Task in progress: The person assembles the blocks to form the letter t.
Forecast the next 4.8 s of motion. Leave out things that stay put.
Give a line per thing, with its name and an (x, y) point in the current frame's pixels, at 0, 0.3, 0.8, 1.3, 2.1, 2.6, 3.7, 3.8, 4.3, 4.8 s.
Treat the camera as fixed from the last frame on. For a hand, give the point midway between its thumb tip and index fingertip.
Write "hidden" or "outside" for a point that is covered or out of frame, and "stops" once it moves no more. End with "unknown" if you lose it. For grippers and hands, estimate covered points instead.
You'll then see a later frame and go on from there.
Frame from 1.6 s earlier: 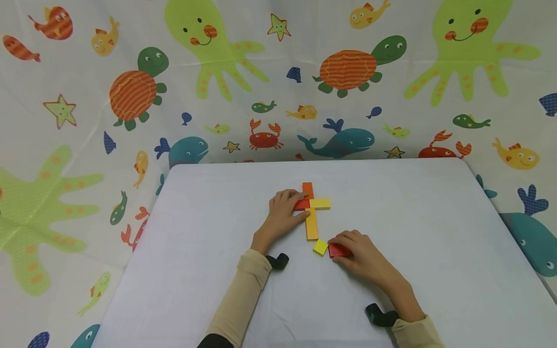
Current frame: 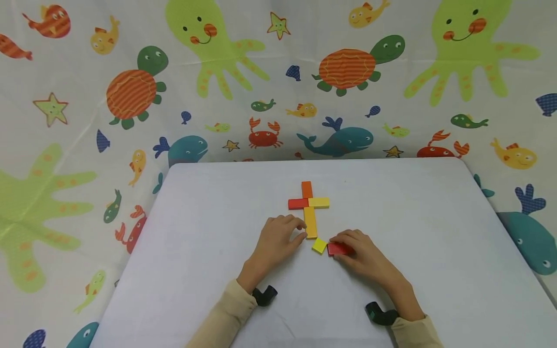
left hand: (301, 233) (308, 243) (313, 251) (315, 251) (315, 250) (313, 251) stops

